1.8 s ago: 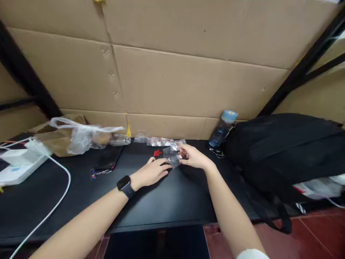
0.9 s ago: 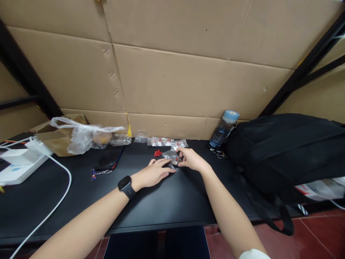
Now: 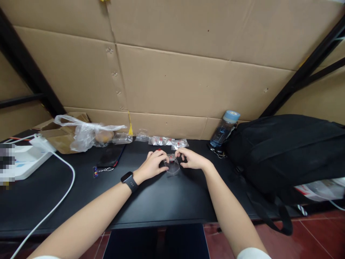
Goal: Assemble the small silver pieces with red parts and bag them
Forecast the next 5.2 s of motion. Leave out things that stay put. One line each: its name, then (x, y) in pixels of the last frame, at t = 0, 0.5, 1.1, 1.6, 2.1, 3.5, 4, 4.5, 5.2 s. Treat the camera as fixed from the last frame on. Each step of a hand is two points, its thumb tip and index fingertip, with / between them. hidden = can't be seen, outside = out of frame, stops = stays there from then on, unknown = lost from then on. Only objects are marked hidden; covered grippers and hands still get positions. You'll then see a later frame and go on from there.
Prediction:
small clear plastic bag: (172, 165) (169, 154) (168, 159) (168, 156) (169, 146) hidden hidden hidden hidden
pair of silver discs with red parts: (171, 158) (169, 152) (168, 159) (168, 156) (169, 146) hidden hidden hidden hidden
left hand: (168, 168)/(168, 163) (164, 158)/(163, 150) (163, 163)/(166, 162) (162, 157)/(163, 158) (157, 157)/(159, 153) (163, 153)/(163, 153) stops
right hand: (179, 165)/(176, 158) (176, 157)/(177, 151) (173, 162)/(169, 159) (170, 155)/(170, 157) (173, 146)/(172, 142) (166, 159)/(166, 148) (164, 160)/(164, 149) stops

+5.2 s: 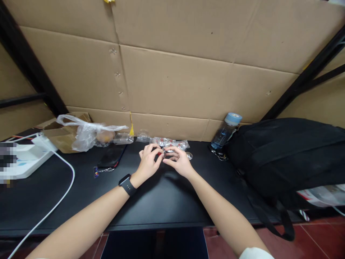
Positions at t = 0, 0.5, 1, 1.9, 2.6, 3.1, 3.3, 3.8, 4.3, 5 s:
small silver disc: (168, 153) (168, 153) (167, 153) (163, 157) (170, 171) stops
small silver disc: hidden hidden hidden hidden (188, 155) (189, 152) (184, 148) (168, 152) stops
small red plastic part: (161, 153) (162, 153) (164, 153) (165, 157) (172, 171) stops
left hand: (163, 154)/(163, 155) (162, 154)/(163, 155) (162, 155)/(163, 154) (166, 161)/(166, 157) (161, 159)/(164, 158) (162, 156)/(163, 156) stops
right hand: (164, 161)/(166, 151) (163, 161)/(166, 151) (164, 159)/(168, 156) (169, 155)/(168, 157) (188, 158)/(185, 150) (188, 157)/(186, 152) (183, 153)/(181, 145) (164, 162)/(165, 150) (163, 162)/(166, 152) (167, 158)/(167, 159)

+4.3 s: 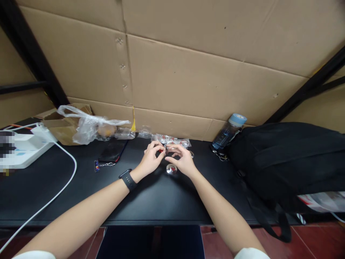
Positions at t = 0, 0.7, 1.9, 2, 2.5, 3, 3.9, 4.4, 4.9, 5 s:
small clear plastic bag: (145, 132) (145, 132) (145, 132) (145, 132) (145, 132) (145, 132) (144, 142) (175, 161) (172, 158) (172, 158)
small silver disc: (171, 169) (171, 169) (170, 164) (171, 155) (169, 154) (170, 155) (181, 150) (187, 154) (184, 166) (183, 166)
small silver disc: (170, 150) (168, 151) (166, 157) (166, 155) (167, 154) (168, 154) (181, 150) (187, 154) (184, 166) (183, 166)
small red plastic part: (173, 169) (173, 169) (173, 162) (174, 154) (172, 153) hidden hidden hidden hidden hidden
left hand: (165, 152)/(166, 153) (165, 153)/(166, 155) (164, 156)/(164, 157) (163, 155)/(164, 155) (166, 154)/(166, 154) (165, 155)/(166, 155) (151, 155)/(147, 157) (175, 183)/(179, 177) (173, 178)/(178, 171) (172, 178)/(179, 172)
right hand: (166, 159)/(169, 150) (169, 156)/(169, 156) (173, 162)/(172, 164) (174, 155)/(174, 157) (169, 153)/(170, 154) (169, 154)/(167, 148) (175, 156)/(175, 148) (184, 159)/(179, 153) (186, 174)/(184, 166) (185, 173)/(183, 167)

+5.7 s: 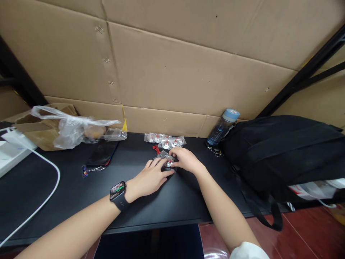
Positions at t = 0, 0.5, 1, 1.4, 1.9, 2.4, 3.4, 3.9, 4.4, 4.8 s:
small clear plastic bag: (167, 161) (169, 166) (168, 156) (166, 160) (166, 159) (169, 160) (167, 144) stops
small silver disc: (169, 163) (168, 159) (167, 155) (166, 160) (165, 159) (170, 160) hidden hidden hidden hidden
small silver disc: (169, 163) (168, 159) (167, 155) (166, 160) (165, 159) (170, 160) hidden hidden hidden hidden
small silver disc: hidden hidden hidden hidden hidden hidden (185, 151) (168, 149) (165, 149) (164, 151)
small red plastic part: hidden hidden hidden hidden hidden hidden (154, 151) (160, 151) (159, 150) (162, 152)
left hand: (166, 177)/(175, 172) (165, 174)/(168, 168) (160, 160)/(160, 156) (160, 163)/(162, 162) (159, 157)/(160, 159) (155, 153)/(158, 146) (152, 152)/(154, 152) (158, 152)/(159, 152) stops
right hand: (173, 165)/(171, 157) (174, 153)/(172, 152) (173, 158)/(174, 161) (172, 159)/(167, 153) (170, 160)/(168, 157) (174, 159)/(173, 153) (184, 156)/(182, 149) (162, 157)/(164, 146) (161, 159)/(162, 147) (161, 159)/(163, 149)

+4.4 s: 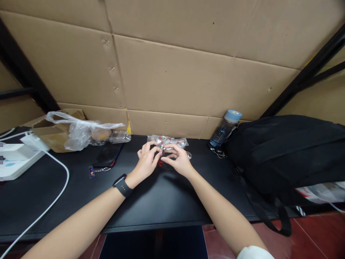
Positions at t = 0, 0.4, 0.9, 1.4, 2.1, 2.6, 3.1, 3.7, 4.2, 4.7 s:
small silver disc: (167, 150) (165, 151) (163, 152) (170, 162) stops
small silver disc: hidden hidden hidden hidden (187, 153) (166, 152) (164, 154) (164, 155) (166, 153) (171, 150)
small red plastic part: (161, 151) (164, 154) (168, 157) (172, 161) stops
small red plastic part: hidden hidden hidden (155, 160) (156, 153) (160, 153) (161, 154) hidden hidden (158, 150)
left hand: (159, 153)/(161, 153) (159, 153)/(161, 151) (161, 153)/(162, 152) (154, 161)/(155, 161) (157, 153)/(157, 154) (161, 154)/(162, 156) (160, 154)/(161, 155) (161, 155)/(162, 156) (161, 154)/(162, 154) (158, 150)/(158, 149)
right hand: (162, 160)/(164, 148) (163, 160)/(165, 151) (165, 154)/(165, 156) (175, 159)/(176, 161) (188, 158)/(185, 152) (163, 161)/(164, 150) (162, 162)/(165, 155) (165, 156)/(163, 156) (164, 160)/(165, 152) (164, 160)/(168, 148)

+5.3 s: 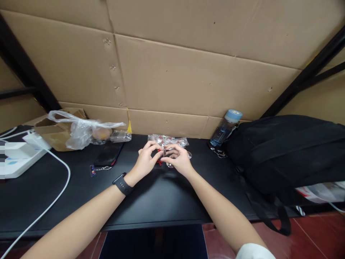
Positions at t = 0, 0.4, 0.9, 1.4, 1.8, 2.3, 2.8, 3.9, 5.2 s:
small clear plastic bag: (121, 137) (121, 137) (121, 137) (121, 137) (121, 137) (121, 137) (121, 137) (123, 135) (170, 158)
small silver disc: (170, 165) (170, 165) (170, 165) (170, 165) (170, 165) (168, 160) (166, 152) (178, 147) (180, 161)
small silver disc: (167, 153) (167, 152) (164, 149) (165, 153) (165, 156) (164, 156) (164, 151) (178, 147) (180, 161)
small red plastic part: (171, 162) (171, 162) (171, 162) hidden hidden hidden (169, 150) hidden hidden
left hand: (162, 152)/(163, 152) (161, 152)/(162, 151) (160, 151)/(161, 150) (162, 151)/(163, 148) (166, 159)/(167, 157) (162, 154)/(163, 155) (162, 152)/(163, 151) (127, 138)/(128, 138) (170, 177)/(177, 170)
right hand: (162, 161)/(167, 151) (162, 162)/(167, 152) (168, 151)/(166, 152) (167, 154)/(167, 156) (168, 156)/(168, 158) (170, 159)/(170, 160) (167, 152)/(167, 151) (173, 153)/(172, 144) (178, 170)/(180, 163)

